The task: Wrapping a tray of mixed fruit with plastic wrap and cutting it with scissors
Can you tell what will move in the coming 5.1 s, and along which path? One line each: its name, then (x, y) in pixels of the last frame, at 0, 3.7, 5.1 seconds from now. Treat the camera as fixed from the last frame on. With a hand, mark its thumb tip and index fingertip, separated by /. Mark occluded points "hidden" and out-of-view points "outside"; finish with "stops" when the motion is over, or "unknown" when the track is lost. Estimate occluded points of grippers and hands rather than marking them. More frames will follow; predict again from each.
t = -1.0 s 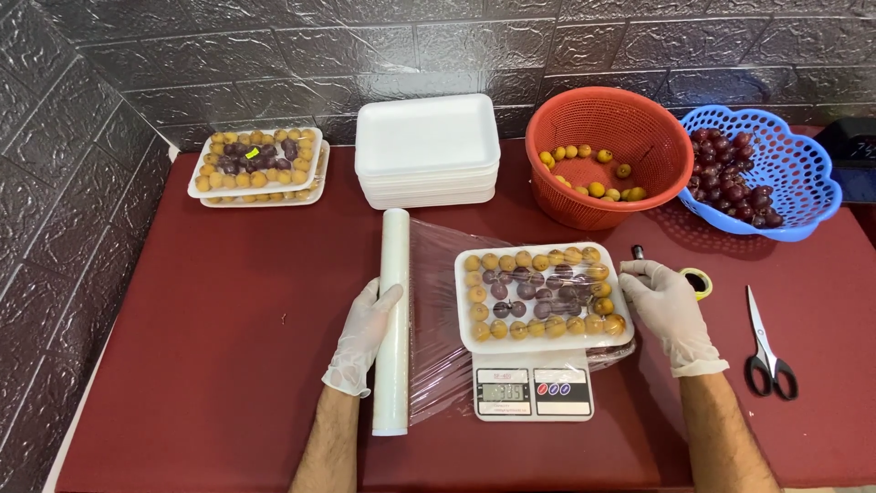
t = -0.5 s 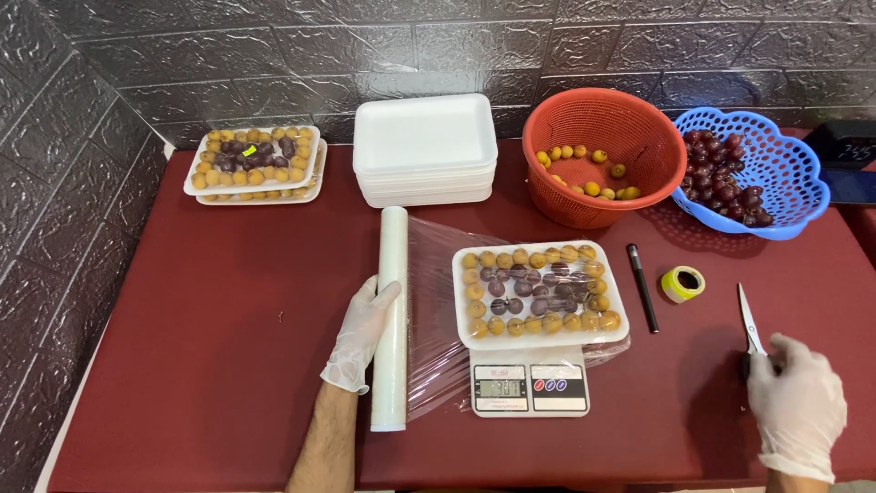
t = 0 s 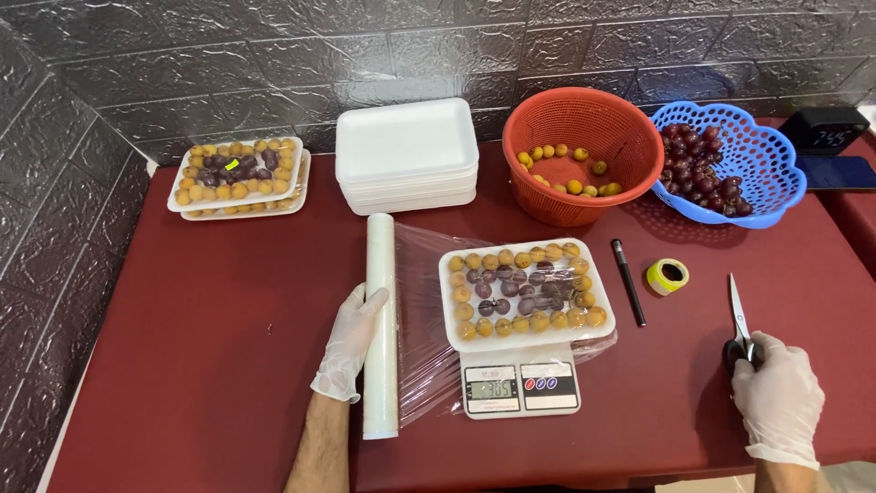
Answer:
black-handled scissors: (743, 336) (426, 481) (420, 467)
right hand: (743, 359)/(753, 338) outside (419, 489)/(411, 471)

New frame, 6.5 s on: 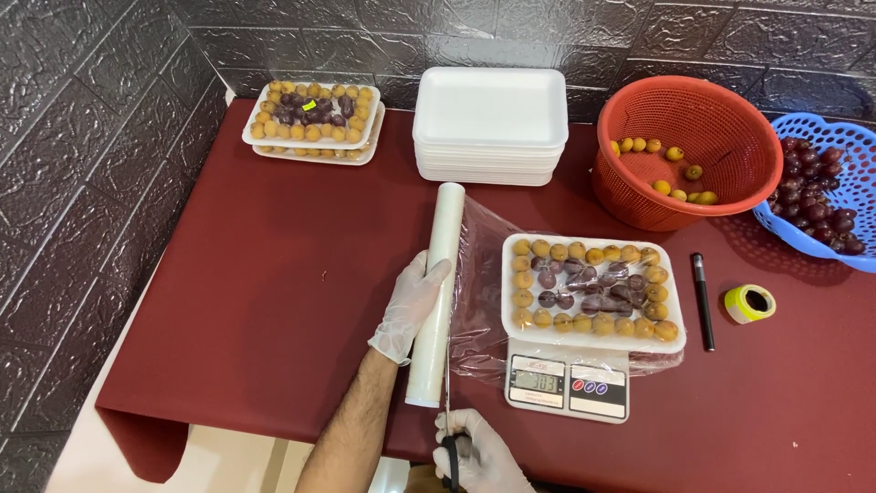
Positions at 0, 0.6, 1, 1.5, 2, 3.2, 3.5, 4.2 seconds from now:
black-handled scissors: (449, 426) (449, 408) (450, 399) (451, 390) (452, 380) (454, 371) (455, 375) (456, 360)
right hand: (441, 457)/(439, 431) (438, 437)/(443, 420) (439, 422)/(441, 404) (439, 413)/(440, 391) (439, 398)/(441, 384) (438, 391)/(440, 377) (441, 396)/(445, 378) (442, 381)/(446, 362)

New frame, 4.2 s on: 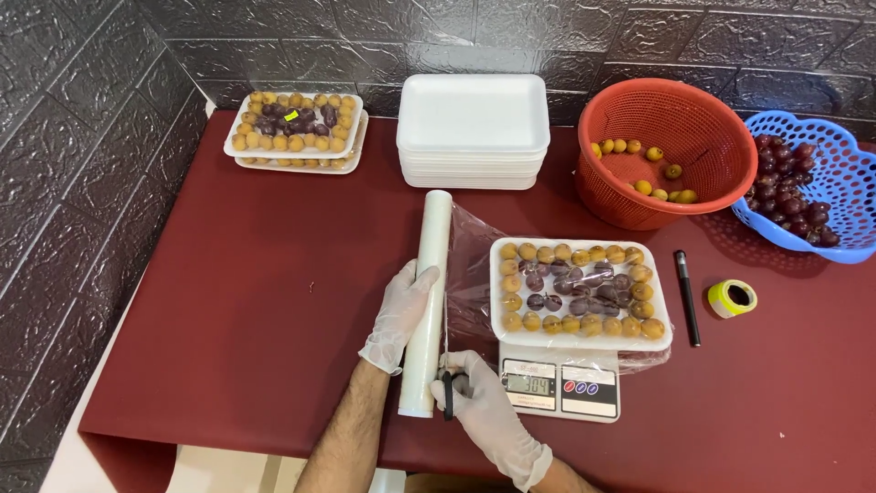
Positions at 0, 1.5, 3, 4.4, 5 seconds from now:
roll of plastic wrap: (427, 303) (426, 304) (418, 310) stops
black-handled scissors: (446, 364) (446, 331) (445, 298) (444, 274) (446, 266)
right hand: (433, 386)/(436, 367) (432, 346)/(436, 335) (428, 304)/(432, 306) (428, 274)/(439, 274) (431, 269)/(441, 267)

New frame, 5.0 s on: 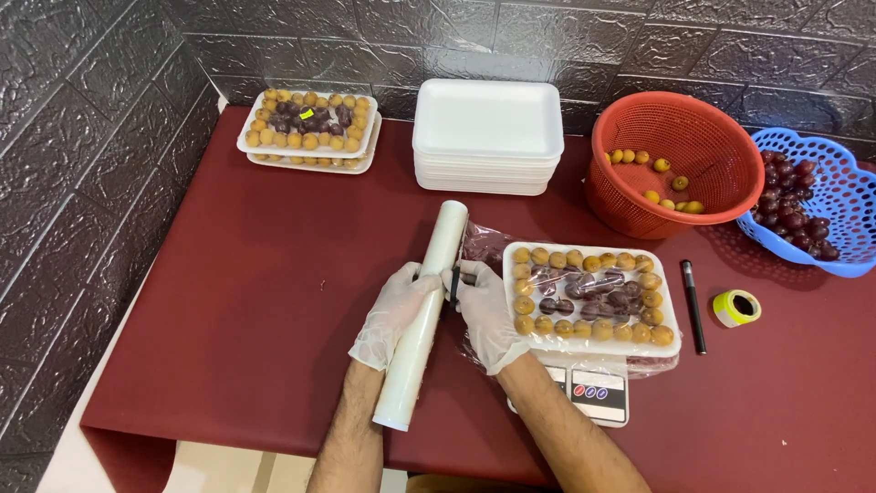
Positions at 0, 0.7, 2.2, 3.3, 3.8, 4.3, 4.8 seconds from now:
roll of plastic wrap: (423, 315) (394, 300) (383, 297) stops
black-handled scissors: (457, 267) (559, 355) (809, 334) stops
clear sheet of plastic wrap: hidden (569, 300) (598, 295) (589, 294) (590, 295) (591, 294) (584, 304)
left hand: (446, 282)/(436, 285) (407, 268)/(394, 273) (492, 267)/(488, 241) (483, 255)/(487, 242) (502, 240)/(498, 241) (527, 235)/(515, 243) (508, 236)/(510, 243)
right hand: (443, 269)/(452, 268) (533, 369)/(532, 320) (687, 281)/(678, 261) (664, 253)/(658, 245) (645, 243)/(637, 246) (634, 242)/(628, 246) (636, 255)/(622, 257)

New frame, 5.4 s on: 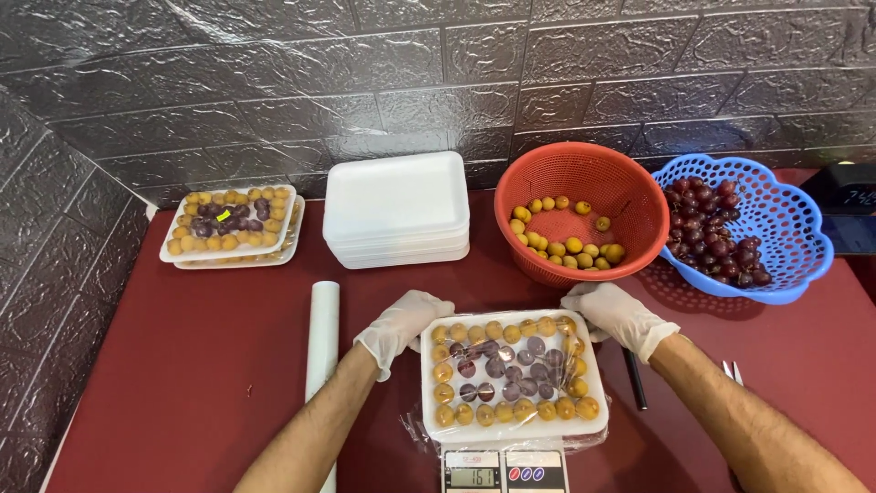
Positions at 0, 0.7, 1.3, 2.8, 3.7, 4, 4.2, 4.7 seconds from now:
white foam tray of mixed fruit: (512, 374) (512, 379) (509, 381) (507, 383) (510, 393) (513, 392) (515, 393) (514, 384)
clear sheet of plastic wrap: (508, 377) (508, 380) (506, 383) (505, 384) (509, 394) (512, 392) (513, 394) (511, 384)
left hand: (458, 310)/(451, 318) (438, 306)/(443, 313) (440, 306)/(447, 317) (420, 326)/(437, 323) (435, 339)/(442, 347) (438, 343)/(437, 337) (439, 337)/(441, 334) (430, 337)/(441, 340)
right hand: (564, 302)/(562, 304) (570, 313)/(563, 306) (568, 323)/(554, 323) (565, 326)/(553, 329) (568, 332)/(556, 338) (576, 327)/(563, 328) (575, 331)/(562, 323) (577, 325)/(572, 328)

